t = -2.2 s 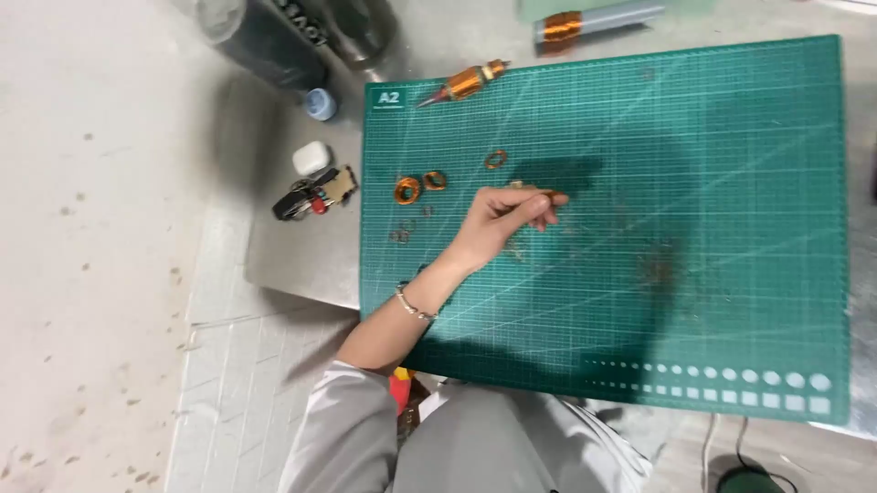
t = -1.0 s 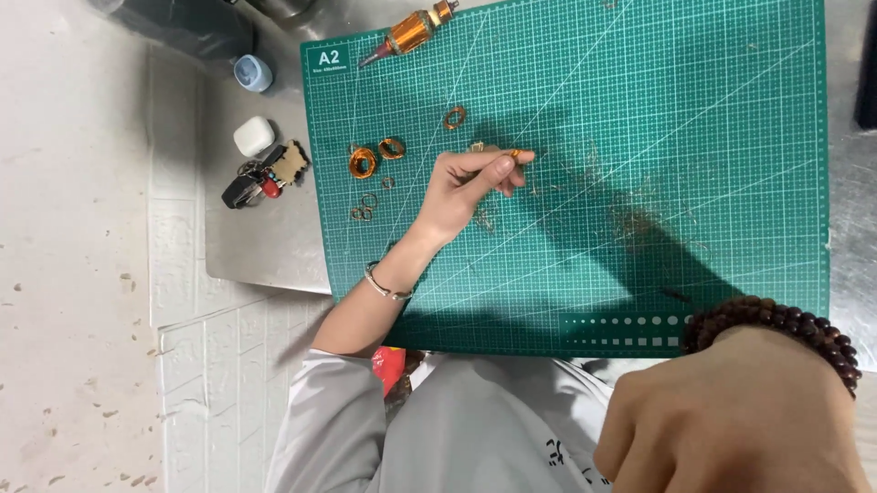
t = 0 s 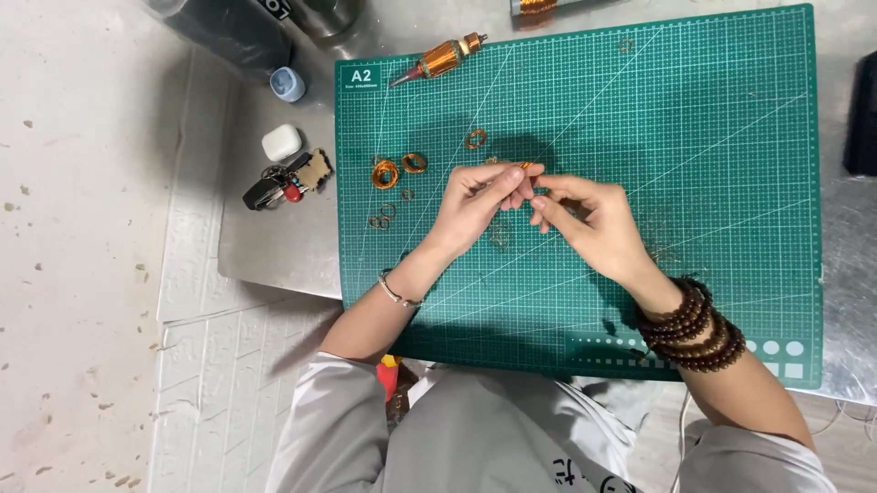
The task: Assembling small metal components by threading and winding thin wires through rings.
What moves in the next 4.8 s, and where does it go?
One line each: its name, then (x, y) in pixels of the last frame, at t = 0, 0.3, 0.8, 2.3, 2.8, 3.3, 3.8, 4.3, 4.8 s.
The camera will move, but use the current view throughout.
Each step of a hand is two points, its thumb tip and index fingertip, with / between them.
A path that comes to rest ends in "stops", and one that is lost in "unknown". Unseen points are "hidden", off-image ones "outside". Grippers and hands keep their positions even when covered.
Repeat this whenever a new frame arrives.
copper wire coil ring: (525, 167) (521, 158) (513, 159) (525, 202) (531, 220) (511, 190) (519, 169) (532, 211) (507, 217)
thin copper wire strand: (536, 192) (536, 176) (532, 189) (545, 194) (545, 206) (531, 200) (522, 206) (537, 226) (543, 190)
left hand: (519, 172)/(539, 163) (509, 165)/(530, 155) (512, 173)/(523, 145) (534, 200)/(543, 211) (542, 221)/(554, 223) (525, 185)/(540, 177) (519, 173)/(531, 163) (527, 213)/(513, 231) (523, 223)/(539, 217)
right hand: (539, 201)/(526, 182) (553, 185)/(535, 184) (547, 189)/(538, 192) (560, 202)/(533, 191) (546, 212)/(535, 207) (543, 199)/(530, 198) (527, 208)/(526, 213) (547, 192)/(553, 212) (554, 189)/(558, 191)

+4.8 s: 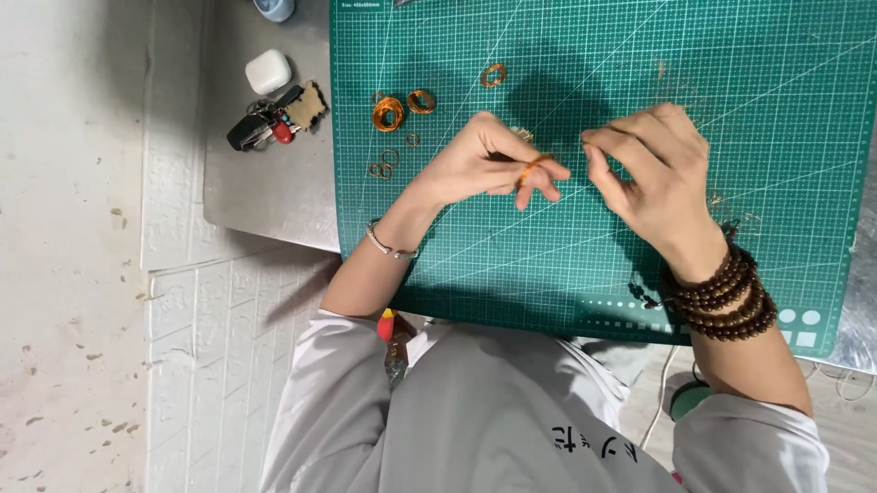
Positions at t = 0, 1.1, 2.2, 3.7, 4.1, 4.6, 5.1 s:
copper wire coil ring: (529, 171) (564, 154) (456, 115) (477, 102) (511, 134) (532, 158) (544, 172)
thin copper wire strand: (575, 141) (579, 167) (542, 100) (627, 100) (611, 111) (593, 124) (575, 136)
left hand: (546, 178)/(565, 172) (553, 156)/(560, 161) (469, 96)/(490, 92) (491, 88)/(510, 80) (532, 125)/(551, 119) (552, 164)/(567, 160) (560, 185)/(571, 178)
right hand: (585, 141)/(589, 143) (594, 154)/(600, 171) (589, 142)/(607, 127) outside/(874, 27) (571, 120)/(561, 66) (576, 126)/(554, 107) (593, 124)/(577, 130)

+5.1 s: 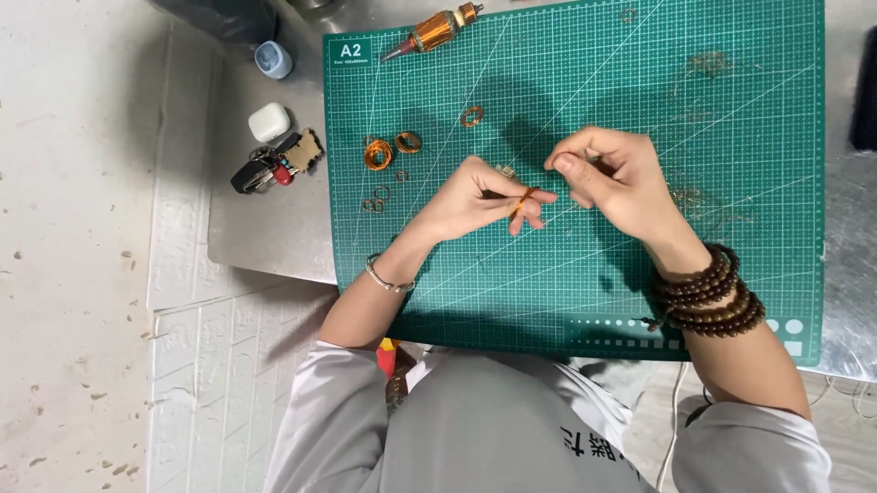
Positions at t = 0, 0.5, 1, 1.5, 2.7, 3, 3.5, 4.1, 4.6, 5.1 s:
copper wire coil ring: (522, 203) (490, 171) (520, 159) (516, 203) (518, 192) (522, 194) (507, 158) (496, 154) (517, 161) (520, 170)
thin copper wire strand: (547, 170) (538, 165) (534, 182) (549, 181) (549, 181) (557, 178) (537, 162) (549, 160) (543, 156) (555, 159)
left hand: (537, 213)/(547, 207) (508, 174)/(524, 157) (521, 163)/(528, 165) (530, 211)/(536, 211) (530, 195)/(540, 202) (520, 189)/(542, 202) (514, 158)/(522, 188) (504, 155)/(518, 169) (533, 179)/(538, 157) (532, 181)/(538, 186)
right hand: (562, 158)/(548, 164) (547, 161)/(535, 165) (530, 186)/(540, 196) (556, 165)/(561, 173) (563, 175)/(559, 181) (574, 163)/(569, 166) (566, 161)/(556, 160) (570, 149)/(573, 137) (551, 162)/(559, 153) (576, 146)/(578, 149)

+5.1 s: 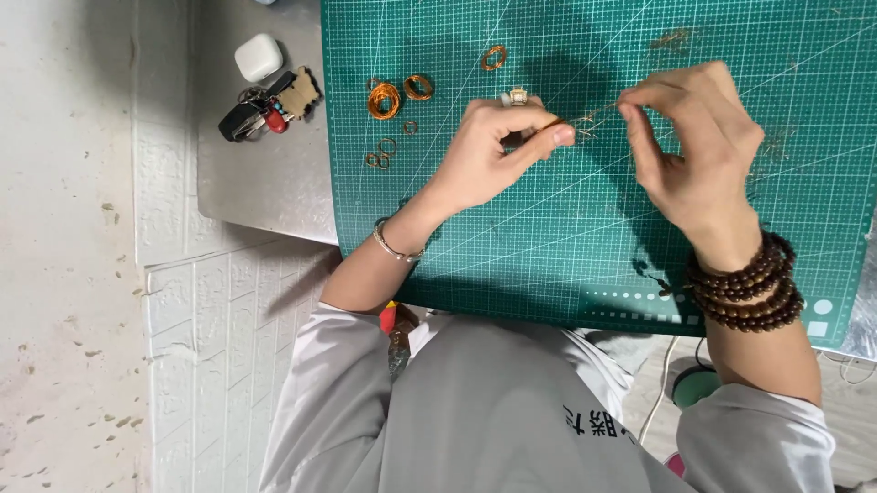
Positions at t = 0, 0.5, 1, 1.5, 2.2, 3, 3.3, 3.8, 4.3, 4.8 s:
copper wire coil ring: (554, 125) (551, 120) (551, 114) (564, 132) (581, 150) (561, 132) (560, 134) (559, 129) (575, 143) (570, 127)
thin copper wire strand: (598, 112) (637, 101) (629, 119) (599, 135) (600, 156) (592, 138) (590, 137) (590, 135) (598, 166) (633, 137)
left hand: (568, 139)/(573, 144) (565, 133)/(570, 137) (564, 135)/(572, 131) (583, 155)/(587, 150) (588, 162)/(587, 162) (578, 139)/(581, 146) (582, 138)/(587, 145) (580, 136)/(585, 139) (587, 151)/(593, 148) (580, 144)/(580, 134)
right hand: (625, 97)/(626, 100) (714, 63)/(712, 64) (669, 102)/(672, 104) (610, 137)/(610, 143) (609, 164)/(597, 157) (592, 140)/(589, 128) (597, 134)/(591, 131) (595, 137)/(596, 129) (616, 142)/(611, 149) (675, 118)/(690, 116)

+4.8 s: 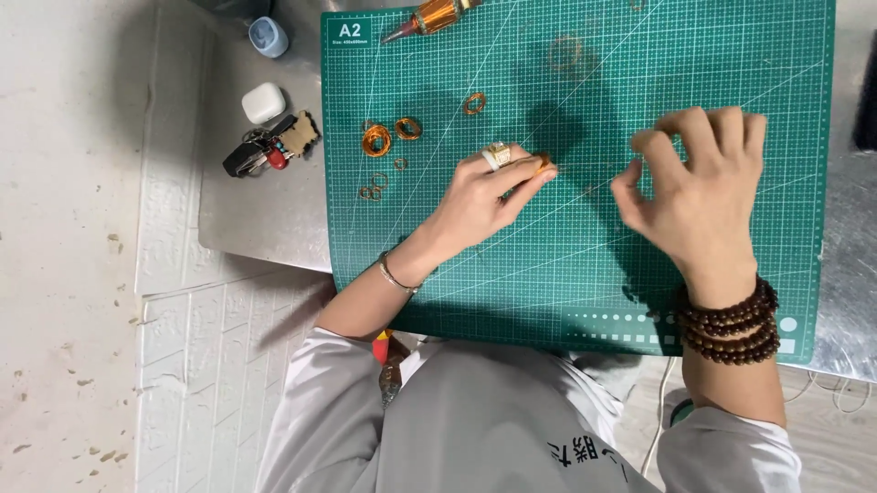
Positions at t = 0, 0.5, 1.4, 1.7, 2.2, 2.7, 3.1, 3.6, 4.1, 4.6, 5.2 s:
copper wire coil ring: (541, 162) (539, 164) (463, 106) (517, 141) (534, 168) (522, 152) (516, 151) (529, 176) (528, 169) (527, 179) (542, 190)
thin copper wire strand: (596, 170) (565, 169) (642, 125) (613, 139) (567, 163) (571, 153) (564, 158) (568, 161) (569, 172) (567, 177) (567, 203)
left hand: (550, 176)/(551, 167) (550, 176)/(555, 166) (483, 109)/(490, 112) (531, 149)/(537, 147) (549, 173)/(550, 188) (533, 161)/(546, 164) (527, 160)/(541, 157) (549, 179)/(548, 184) (551, 176)/(544, 193) (558, 177)/(548, 201) (567, 196)/(561, 216)
right hand: (631, 153)/(643, 152) (580, 171)/(573, 164) (703, 131)/(702, 133) (624, 143)/(622, 123) (589, 159)/(578, 163) (604, 160)/(602, 156) (587, 165)/(585, 163) (576, 175)/(575, 171) (582, 181)/(579, 177) (580, 176)/(570, 175) (579, 204)/(561, 205)

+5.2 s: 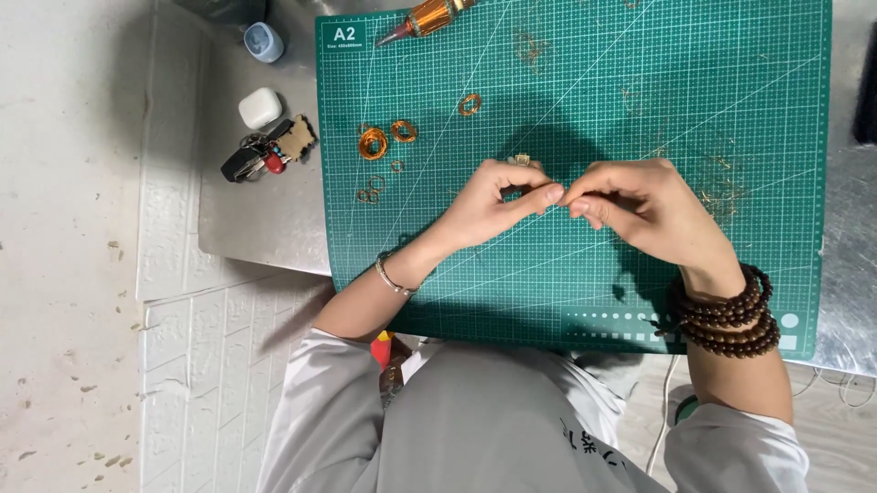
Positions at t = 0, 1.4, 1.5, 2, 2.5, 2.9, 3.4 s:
copper wire coil ring: (537, 189) (532, 169) (531, 169) (547, 178) (543, 175) stops
thin copper wire strand: (563, 201) (558, 166) (560, 164) (560, 172) (556, 174) (562, 176) (567, 181)
left hand: (563, 195)/(557, 215) (548, 179)/(546, 175) (550, 177)/(543, 173) (550, 184)/(547, 186) (555, 182)/(548, 182) (544, 175)/(542, 183) (537, 172)/(534, 188)
right hand: (575, 203)/(556, 204) (568, 167)/(563, 164) (568, 167)/(567, 160) (562, 161)/(561, 169) (565, 171)/(555, 182) (573, 172)/(569, 178) (578, 185)/(573, 184)

